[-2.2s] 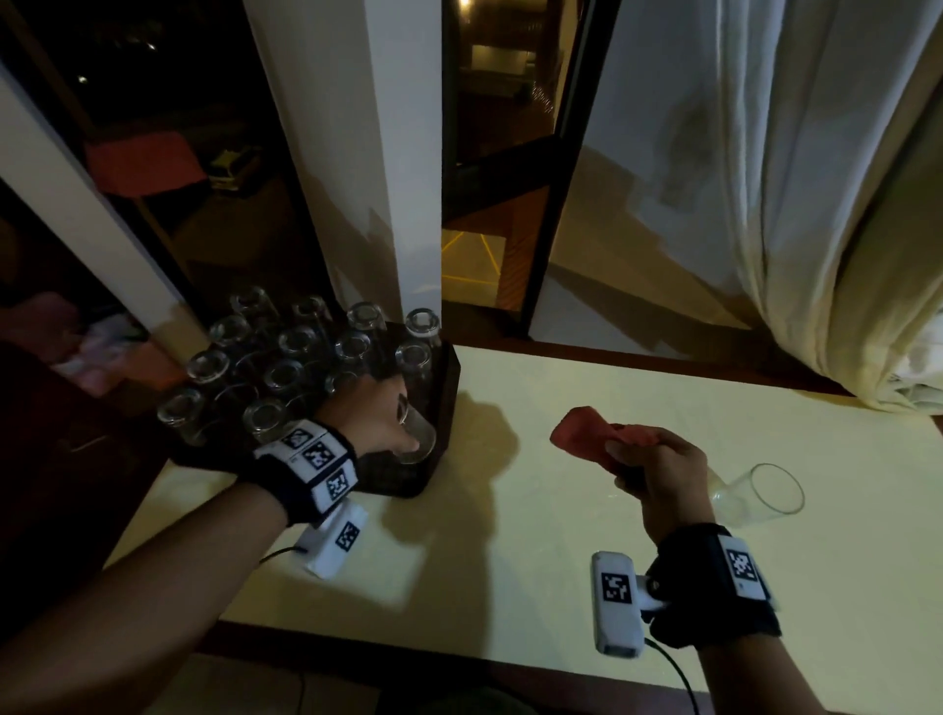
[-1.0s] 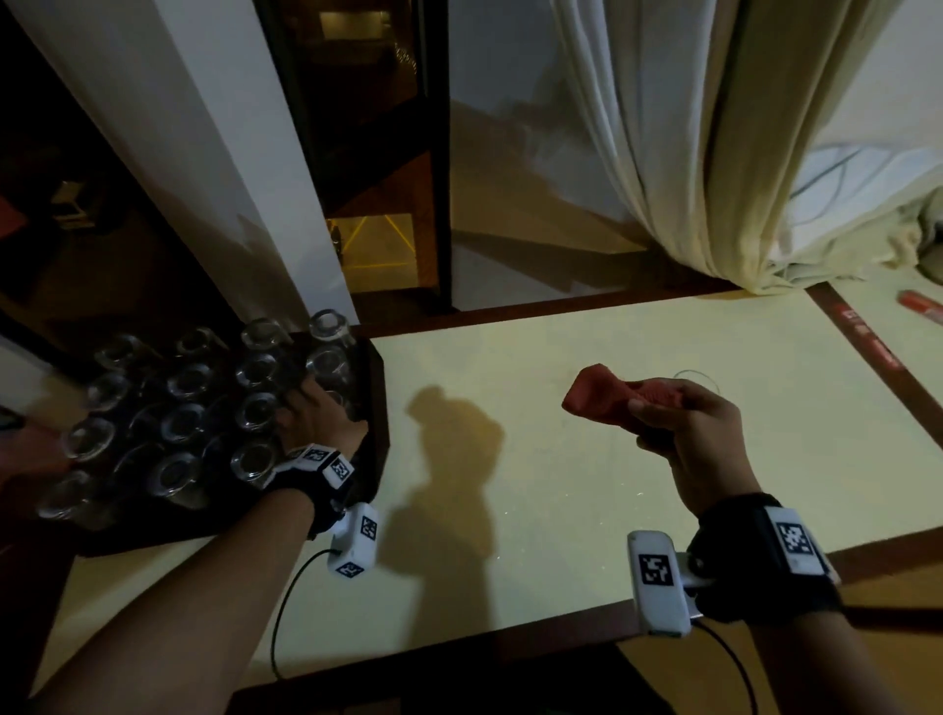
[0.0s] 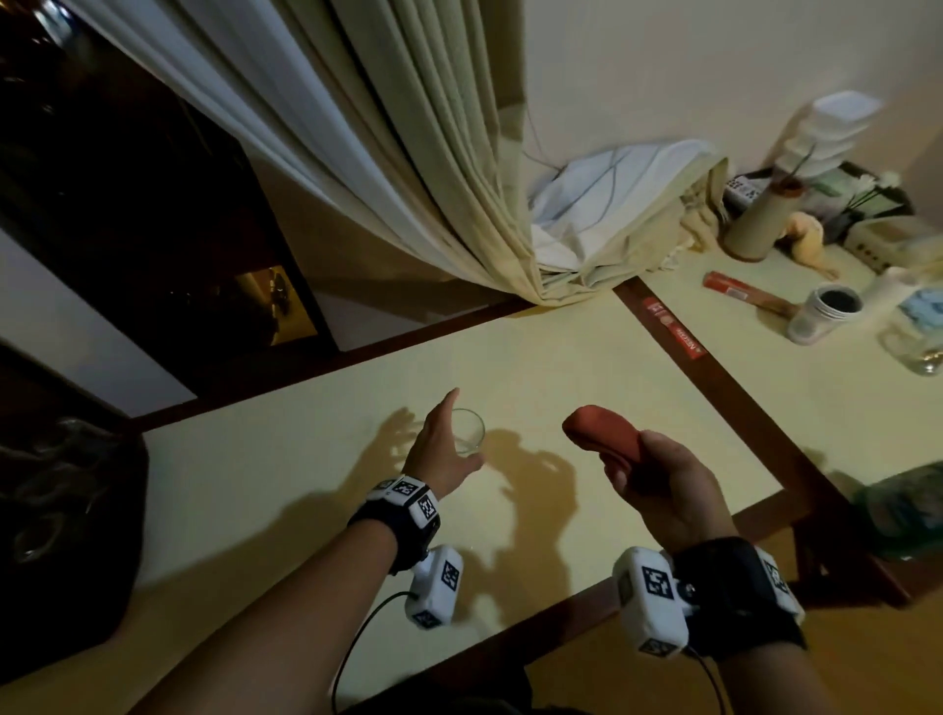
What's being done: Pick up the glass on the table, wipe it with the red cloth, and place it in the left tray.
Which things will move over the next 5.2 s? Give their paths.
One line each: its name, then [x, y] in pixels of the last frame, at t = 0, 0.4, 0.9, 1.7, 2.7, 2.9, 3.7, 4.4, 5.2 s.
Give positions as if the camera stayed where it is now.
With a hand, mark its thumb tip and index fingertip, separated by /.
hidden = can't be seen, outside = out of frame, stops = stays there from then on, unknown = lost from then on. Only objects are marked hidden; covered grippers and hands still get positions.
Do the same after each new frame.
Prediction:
clear drinking glass: [466, 438] [452, 450] [342, 424] [154, 454] [235, 427] [255, 403] [370, 368] [374, 370] [330, 399]
red cloth: [606, 433] [573, 422] [392, 378] [191, 409] [258, 402] [280, 409] [397, 358] [404, 365] [364, 393]
left hand: [484, 455]/[454, 390] [467, 454]/[442, 397] [318, 401]/[290, 362] [82, 402]/[97, 375] [221, 384]/[195, 368] [197, 376]/[255, 357] [367, 331]/[319, 305] [349, 345]/[349, 324] [284, 374]/[332, 353]
right hand: [639, 436]/[634, 434] [590, 450]/[561, 407] [405, 371]/[406, 364] [182, 423]/[206, 358] [252, 376]/[229, 363] [287, 358]/[236, 368] [390, 327]/[369, 296] [394, 335]/[371, 306] [358, 369]/[334, 338]

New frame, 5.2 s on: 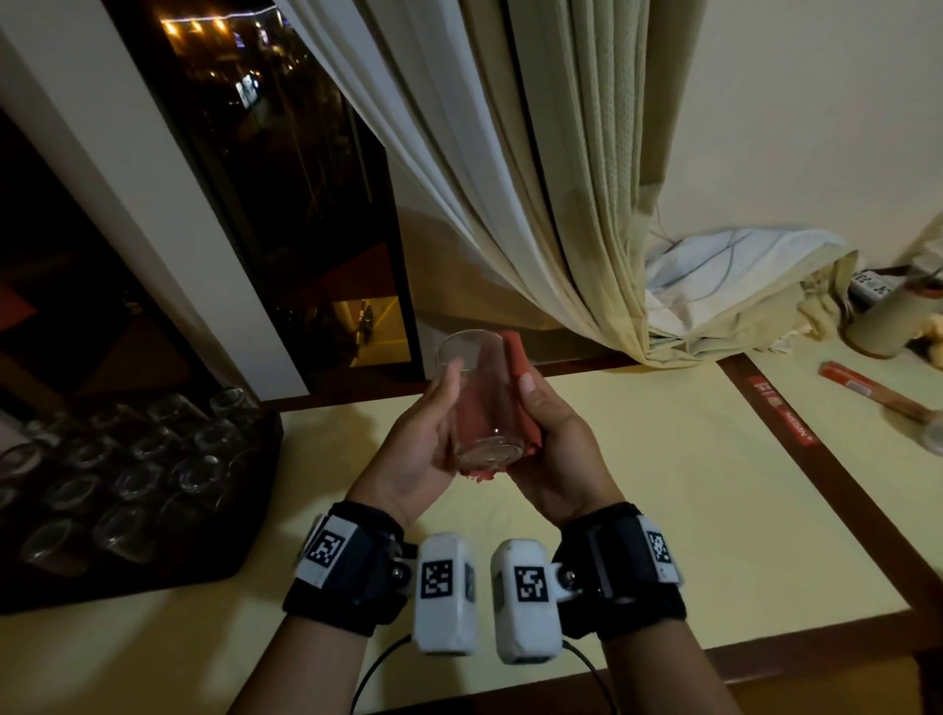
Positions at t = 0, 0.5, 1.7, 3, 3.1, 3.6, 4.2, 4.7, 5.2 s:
clear drinking glass: [480, 401] [493, 404] [525, 406] [516, 391] [518, 384] [513, 376] [484, 371] [471, 352] [456, 346]
red cloth: [510, 401] [527, 399] [556, 401] [548, 377] [552, 382] [544, 369] [517, 368] [517, 373] [502, 329]
left hand: [459, 371]/[490, 363] [471, 372]/[465, 355] [519, 367]/[483, 352] [531, 352]/[482, 328] [519, 345]/[516, 341] [489, 343]/[509, 349] [500, 330]/[506, 345] [467, 362]/[440, 339] [478, 368]/[450, 324]
right hand: [513, 378]/[490, 353] [525, 375]/[506, 345] [553, 383]/[535, 349] [544, 364]/[540, 319] [549, 360]/[522, 330] [540, 349]/[522, 322] [515, 348]/[487, 328] [542, 337]/[500, 324] [507, 315]/[488, 284]

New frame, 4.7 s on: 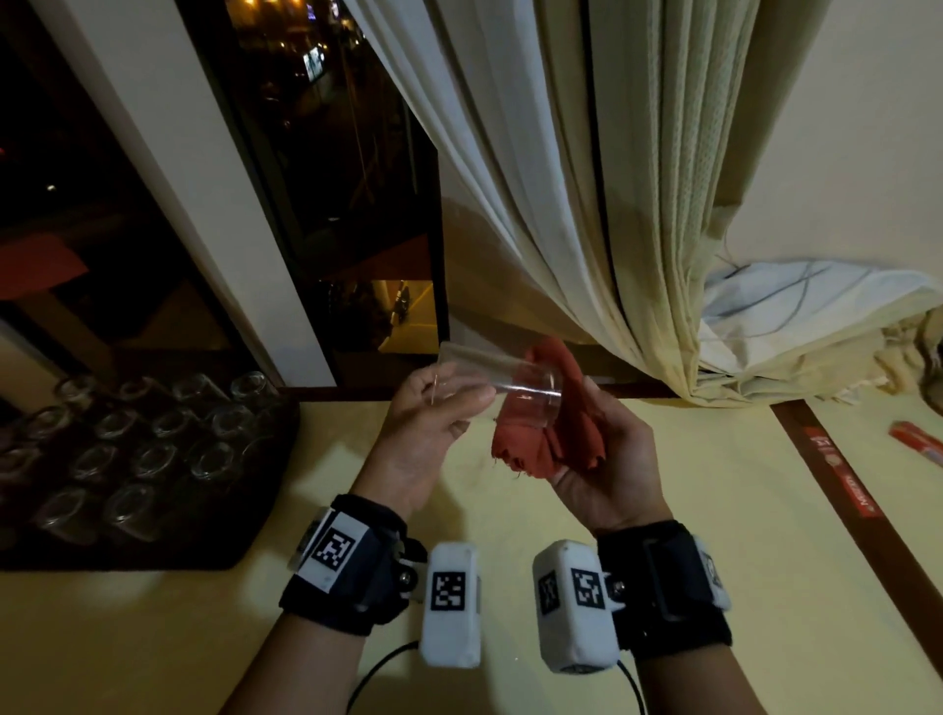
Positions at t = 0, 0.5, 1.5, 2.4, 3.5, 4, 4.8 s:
clear drinking glass: [498, 386] [482, 380] [471, 400] [467, 406] [472, 387] [494, 389] [471, 364]
red cloth: [547, 416] [536, 366] [506, 392] [507, 384] [516, 368] [530, 360] [524, 349]
left hand: [492, 401]/[467, 365] [504, 411]/[479, 354] [503, 427]/[472, 372] [489, 435]/[470, 374] [501, 411]/[472, 358] [498, 413]/[486, 357] [492, 386]/[467, 336]
right hand: [580, 381]/[535, 357] [544, 351]/[527, 313] [535, 363]/[499, 352] [540, 357]/[501, 352] [549, 350]/[520, 329] [574, 350]/[527, 336] [550, 340]/[522, 314]

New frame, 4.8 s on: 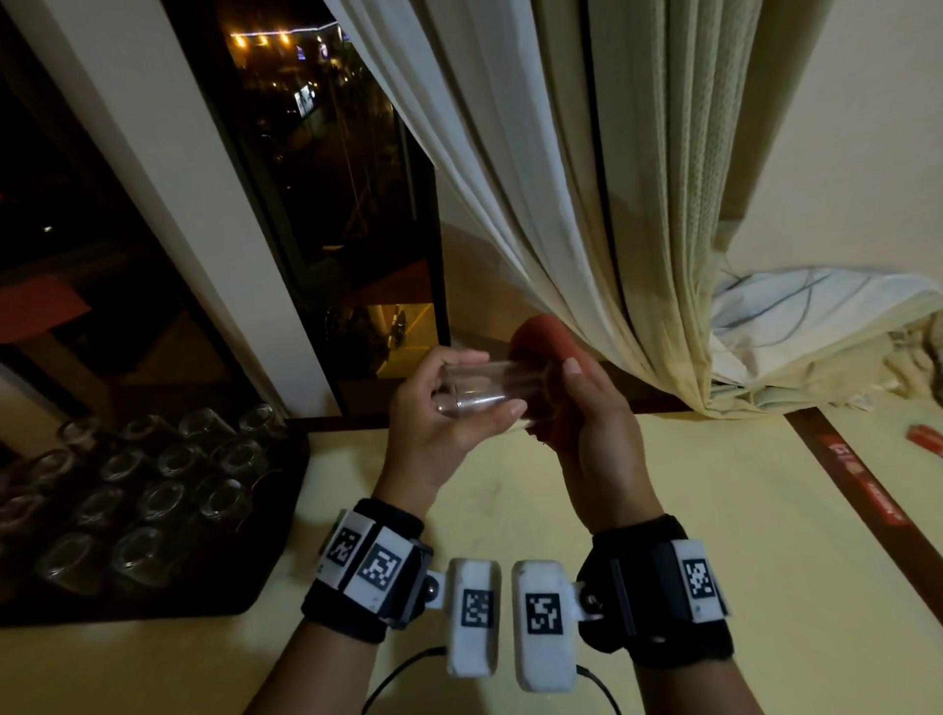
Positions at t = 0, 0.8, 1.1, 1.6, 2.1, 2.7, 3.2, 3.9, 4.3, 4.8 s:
clear drinking glass: [495, 389] [514, 402] [530, 417] [522, 402] [518, 383] [484, 414] [471, 390] [468, 403] [457, 407] [473, 405]
red cloth: [547, 372] [562, 374] [580, 386] [571, 385] [557, 410] [525, 419] [542, 416] [503, 408] [494, 413] [481, 409]
left hand: [520, 411]/[489, 361] [520, 417]/[493, 371] [537, 440]/[513, 391] [544, 421]/[531, 405] [523, 377]/[530, 363] [493, 447]/[467, 375] [482, 419]/[444, 370] [479, 424]/[444, 372] [460, 420]/[432, 376] [481, 436]/[439, 373]
right hand: [575, 361]/[541, 336] [546, 386]/[550, 348] [542, 405]/[562, 366] [585, 375]/[561, 356] [518, 436]/[527, 362] [516, 447]/[511, 387] [543, 445]/[513, 400] [517, 430]/[525, 384] [518, 454]/[501, 388] [480, 445]/[486, 398]

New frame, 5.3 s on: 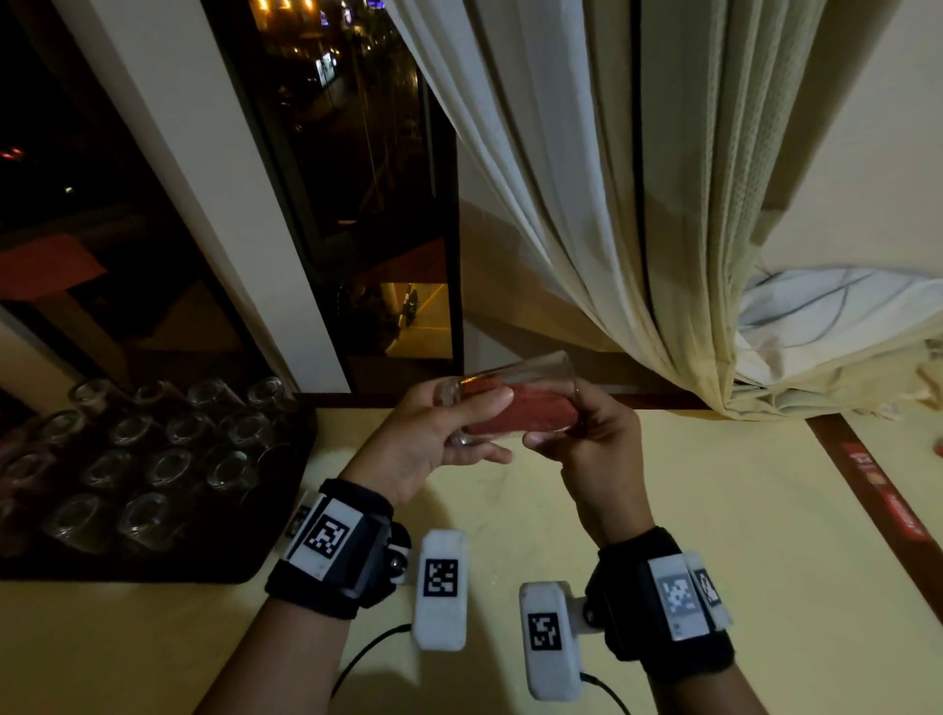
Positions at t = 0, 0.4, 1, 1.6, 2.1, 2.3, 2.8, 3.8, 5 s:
clear drinking glass: [508, 395] [517, 396] [522, 398] [509, 399] [509, 394] [522, 402] [524, 399] [525, 407] [537, 478]
red cloth: [519, 407] [526, 402] [532, 407] [518, 408] [518, 403] [532, 408] [535, 407] [534, 416] [545, 480]
left hand: [509, 397]/[504, 391] [519, 426]/[507, 374] [516, 409]/[511, 396] [517, 442]/[506, 388] [521, 434]/[500, 372] [537, 451]/[513, 372] [531, 443]/[518, 377] [538, 461]/[511, 377] [553, 510]/[519, 443]
right hand: [520, 444]/[523, 399] [535, 437]/[531, 396] [533, 440]/[534, 397] [523, 431]/[521, 393] [522, 431]/[525, 390] [549, 443]/[534, 398] [544, 436]/[532, 399] [540, 452]/[529, 403] [565, 508]/[540, 464]

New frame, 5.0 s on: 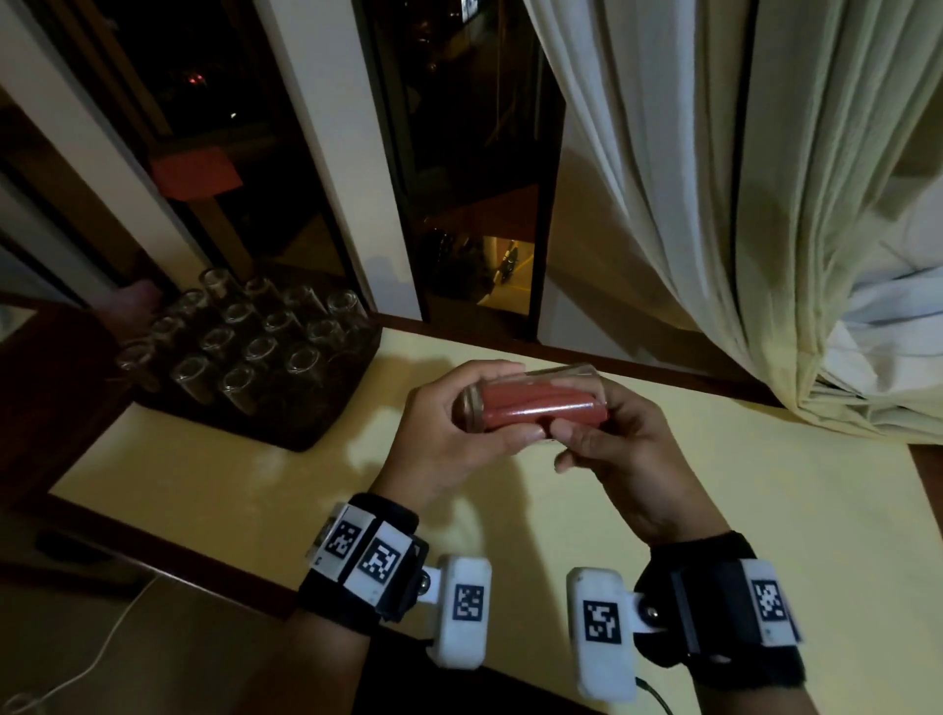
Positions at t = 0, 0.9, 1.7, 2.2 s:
clear drinking glass: [532, 401] [332, 364] [250, 407] [286, 407]
red cloth: [541, 405] [346, 373] [354, 407] [368, 437]
left hand: [536, 429]/[523, 367] [316, 381]/[332, 350] [250, 418]/[247, 382] [287, 428]/[288, 389]
right hand: [551, 433]/[542, 392] [361, 401]/[346, 367] [358, 421]/[363, 403] [368, 450]/[382, 434]

